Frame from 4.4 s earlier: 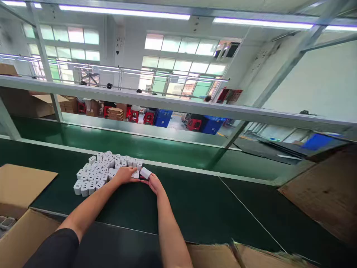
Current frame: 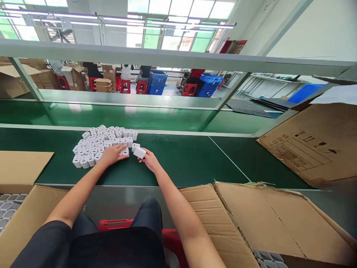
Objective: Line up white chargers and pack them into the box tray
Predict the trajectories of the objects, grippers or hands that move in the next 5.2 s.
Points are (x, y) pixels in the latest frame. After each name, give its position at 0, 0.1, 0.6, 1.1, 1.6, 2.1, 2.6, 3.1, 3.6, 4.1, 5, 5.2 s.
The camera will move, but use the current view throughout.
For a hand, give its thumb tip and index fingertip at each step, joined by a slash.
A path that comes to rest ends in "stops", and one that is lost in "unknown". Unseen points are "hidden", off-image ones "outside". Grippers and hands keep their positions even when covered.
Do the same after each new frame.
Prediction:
first row of white chargers: (132, 151) (132, 150) (129, 147) (126, 149) (215, 183) hidden hidden hidden hidden hidden hidden hidden
second row of white chargers: hidden hidden hidden hidden hidden hidden (249, 257) (244, 257) outside (146, 164) (125, 156) (126, 156)
left hand: (128, 155)/(126, 146) (128, 154)/(126, 146) (127, 151)/(126, 142) (129, 153)/(128, 142) (155, 161)/(161, 152) (234, 254)/(265, 253) (231, 253)/(261, 253) (232, 253)/(257, 251) outside/(276, 243) (147, 174)/(145, 155) (125, 161)/(123, 151) (124, 160)/(122, 151)
right hand: (139, 152)/(137, 147) (141, 152)/(139, 145) (137, 150)/(140, 141) (135, 154)/(134, 145) (213, 184)/(201, 173) outside/(252, 262) outside/(230, 251) outside/(228, 251) outside (141, 162)/(137, 161) (136, 158)/(136, 149) (136, 162)/(138, 150)

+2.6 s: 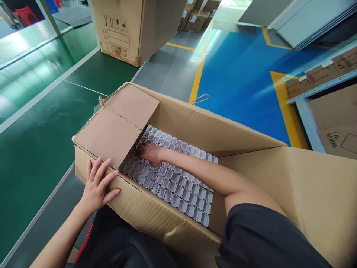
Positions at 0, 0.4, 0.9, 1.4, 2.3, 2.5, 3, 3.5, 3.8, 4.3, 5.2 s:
second row of white chargers: (139, 153) (139, 155) (151, 204) outside outside outside outside hidden hidden hidden outside
third row of white chargers: hidden hidden hidden hidden hidden hidden hidden hidden hidden (142, 149) (16, 208)
left hand: (117, 184)/(118, 170) (117, 183)/(117, 169) (113, 199)/(95, 177) outside outside outside outside outside (76, 201)/(70, 186) (116, 187)/(119, 171) (56, 219)/outside
right hand: (150, 163)/(135, 158) (153, 165)/(135, 159) (174, 211)/(130, 147) outside outside outside outside outside (112, 157)/(104, 157) (158, 157)/(139, 155) (13, 222)/outside

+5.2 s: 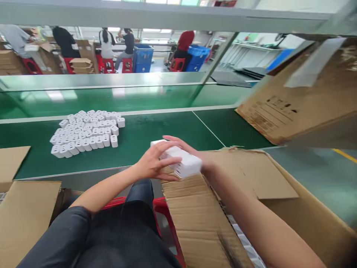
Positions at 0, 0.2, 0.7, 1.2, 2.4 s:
third row of white chargers: (177, 158) (129, 147) (100, 154) (101, 153) (98, 152)
left hand: (176, 181)/(180, 159) (130, 159)/(124, 138) (108, 158)/(106, 146) (111, 156)/(108, 147) (83, 158)/(83, 146)
right hand: (174, 162)/(163, 139) (122, 143)/(117, 138) (107, 158)/(104, 151) (118, 154)/(113, 145) (112, 157)/(108, 147)

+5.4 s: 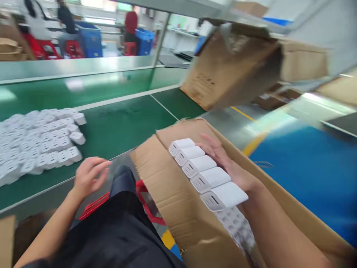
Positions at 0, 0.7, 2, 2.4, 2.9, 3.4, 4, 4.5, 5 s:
fourth row of white chargers: (205, 173) (67, 183) (100, 141) (92, 142) stops
left hand: (103, 170)/(109, 163) (72, 194)/(62, 173) (105, 145)/(101, 135) (105, 152)/(107, 146) (104, 157)/(107, 152) (103, 154)/(108, 145) (102, 155)/(109, 146) (127, 166)/(127, 155) (107, 138)/(103, 112)
right hand: (200, 181)/(191, 135) (60, 181)/(50, 174) (109, 137)/(114, 131) (96, 133)/(97, 130) (102, 129)/(91, 126) (214, 170)/(205, 164) (200, 177)/(187, 160) unknown

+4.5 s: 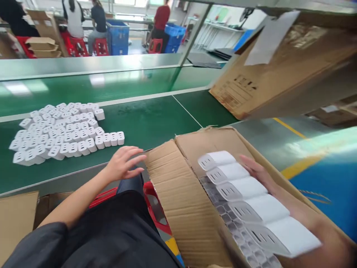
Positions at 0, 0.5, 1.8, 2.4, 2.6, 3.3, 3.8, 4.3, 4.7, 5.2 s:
third row of white chargers: (73, 150) (73, 150) (73, 150) (73, 150) (73, 150) (73, 150) (73, 150) (73, 153) (66, 153) (62, 159)
fifth row of white chargers: hidden (125, 128) (122, 123) (117, 126) (117, 127) stops
left hand: (141, 168)/(143, 157) (126, 136)/(125, 110) (126, 130)/(124, 121) (49, 142)/(47, 131) (35, 165)/(29, 158) (49, 167)/(43, 162) (72, 159)/(65, 151) (74, 159)/(72, 153) (60, 164)/(67, 161) (55, 166)/(50, 157)

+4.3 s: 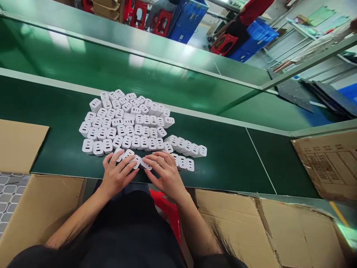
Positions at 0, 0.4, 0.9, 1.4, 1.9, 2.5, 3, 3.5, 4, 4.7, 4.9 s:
third row of white chargers: (136, 160) (129, 158) (123, 163) (123, 161) (130, 158) (136, 160) (136, 161) (136, 162) (137, 162) (134, 160) (125, 160)
white multi-port charger: hidden hidden hidden hidden hidden hidden (166, 159) (165, 159) (169, 157) (168, 156) (185, 166)
left hand: (134, 168)/(136, 162) (120, 169)/(129, 169) (115, 169)/(117, 160) (110, 171)/(116, 168) (121, 172)/(125, 163) (132, 167)/(138, 158) (126, 173)/(128, 151) (128, 169)/(129, 151) (144, 171)/(149, 156) (136, 172)/(139, 155) (134, 171)/(136, 155)
right hand: (147, 167)/(142, 160) (150, 163)/(135, 158) (136, 170)/(130, 161) (132, 169)/(126, 165) (139, 171)/(136, 160) (141, 173)/(140, 162) (155, 173)/(159, 164) (157, 173)/(160, 161) (160, 173)/(163, 161) (146, 169)/(150, 155) (185, 172)/(200, 157)

